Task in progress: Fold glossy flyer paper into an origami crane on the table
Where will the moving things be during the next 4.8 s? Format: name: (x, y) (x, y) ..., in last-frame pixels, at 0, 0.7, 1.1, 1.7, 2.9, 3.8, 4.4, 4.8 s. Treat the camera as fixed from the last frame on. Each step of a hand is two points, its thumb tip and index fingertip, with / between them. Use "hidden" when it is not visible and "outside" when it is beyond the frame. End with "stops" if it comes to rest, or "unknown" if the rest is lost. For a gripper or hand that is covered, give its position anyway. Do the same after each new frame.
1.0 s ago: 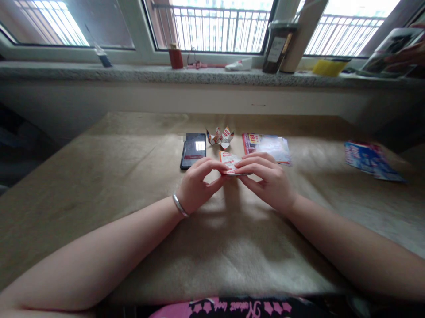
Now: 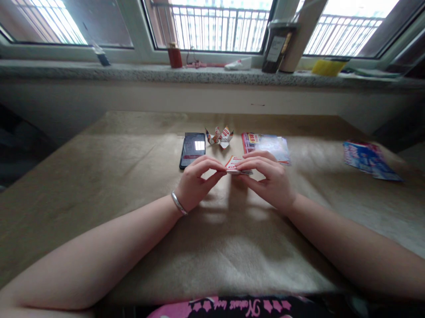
left hand: (226, 173)/(226, 173) (222, 171)/(222, 173) (221, 169)/(222, 172) (218, 169)/(220, 170) (229, 177)/(228, 177) stops
right hand: (240, 175)/(238, 172) (243, 172)/(241, 174) (246, 171)/(244, 171) (244, 169)/(243, 171) (240, 178)/(238, 180) (238, 179)/(236, 182) (238, 177)/(235, 180) (238, 177)/(237, 178)

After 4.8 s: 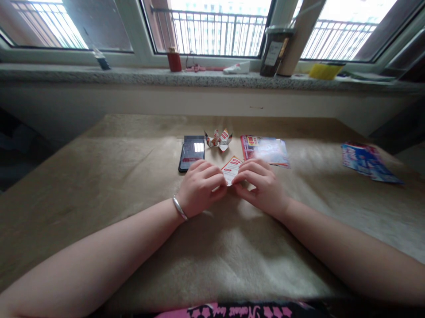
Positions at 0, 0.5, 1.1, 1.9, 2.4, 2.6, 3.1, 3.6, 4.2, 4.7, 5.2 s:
left hand: (227, 184)/(223, 187) (226, 184)/(222, 187) (226, 184)/(223, 188) (226, 184)/(222, 188) (225, 184)/(221, 187) (226, 185)/(223, 187) (226, 186)/(223, 186) (222, 181)/(217, 180) (219, 174)/(220, 171) (216, 179)/(226, 168) (222, 190)/(232, 183)
right hand: (236, 184)/(235, 186) (238, 182)/(236, 186) (238, 181)/(238, 184) (239, 180)/(240, 184) (242, 181)/(242, 179) (238, 183)/(239, 185) (239, 184)/(241, 189) (243, 183)/(244, 187) (239, 184)/(239, 185) (243, 175)/(243, 171) (239, 187)/(240, 186)

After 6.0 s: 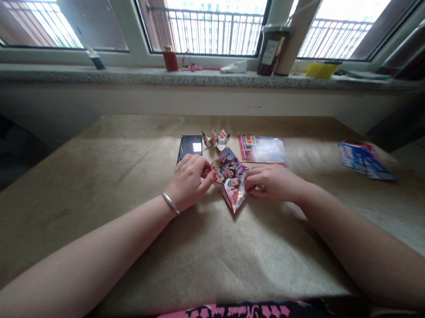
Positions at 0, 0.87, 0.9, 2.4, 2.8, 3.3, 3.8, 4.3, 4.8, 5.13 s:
left hand: (215, 173)/(209, 173) (228, 206)/(239, 198) (228, 206)/(239, 198) (224, 214)/(245, 205) (224, 214)/(245, 204) (224, 215)/(244, 201) (224, 214)/(241, 199) unknown
right hand: (252, 191)/(249, 194) (248, 185)/(244, 187) (248, 184)/(244, 187) (244, 170)/(243, 166) (245, 169)/(244, 165) (244, 168)/(250, 162) (246, 166)/(254, 170) (246, 170)/(250, 168) (244, 175)/(243, 173) (242, 177)/(241, 174)

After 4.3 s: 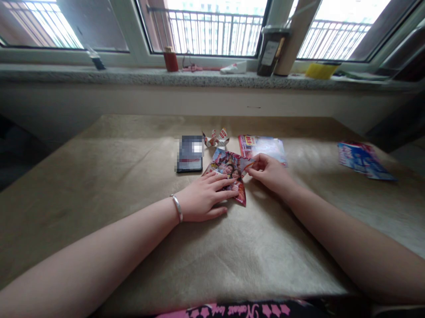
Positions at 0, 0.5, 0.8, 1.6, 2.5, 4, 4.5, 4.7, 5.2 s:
right hand: (245, 170)/(249, 167) (244, 175)/(243, 172) (242, 177)/(241, 174) (242, 183)/(236, 179) (239, 181)/(236, 183) (235, 182)/(234, 180) (240, 180)/(238, 182) stops

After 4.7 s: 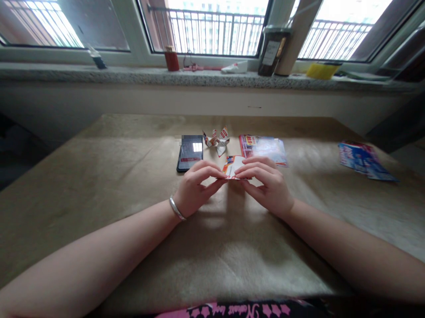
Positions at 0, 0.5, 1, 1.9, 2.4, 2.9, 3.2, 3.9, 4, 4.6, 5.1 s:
folded glossy flyer paper: (232, 168) (232, 170) (232, 171) (230, 173) (229, 174) (229, 175) (228, 175) (229, 173) stops
left hand: (226, 181)/(225, 180) (225, 180)/(225, 178) (225, 181)/(226, 180) (227, 185)/(225, 185) (228, 186)/(225, 188) (227, 185)/(223, 187) (228, 187)/(224, 187) (228, 186)/(223, 189) (227, 186)/(223, 189) (225, 185)/(221, 188) (226, 185)/(221, 185)
right hand: (242, 180)/(238, 182) (241, 180)/(237, 180) (242, 179)/(240, 180) (236, 185)/(235, 185) (234, 186)/(233, 187) (233, 186)/(232, 187) (233, 187)/(230, 188) (235, 184)/(235, 186) (235, 183)/(235, 187) (237, 180)/(237, 184) (239, 180)/(239, 183)

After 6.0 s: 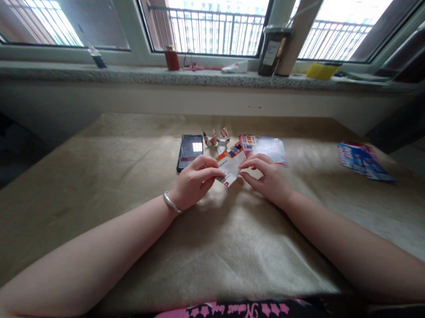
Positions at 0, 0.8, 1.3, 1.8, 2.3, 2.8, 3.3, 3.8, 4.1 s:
folded glossy flyer paper: (230, 165) (229, 163) (232, 165) (230, 171) (228, 177) stops
left hand: (217, 175)/(225, 178) (217, 175)/(225, 174) (214, 175)/(229, 166) (221, 179)/(226, 178) (214, 170)/(217, 166) (223, 187)/(223, 182) (227, 201)/(238, 195) stops
right hand: (243, 173)/(241, 171) (244, 170)/(243, 166) (242, 173)/(239, 173) (239, 184)/(237, 187) (248, 187)/(244, 191) (249, 183)/(244, 186) (244, 182)/(240, 184) (245, 181)/(242, 183) (248, 180)/(245, 181)

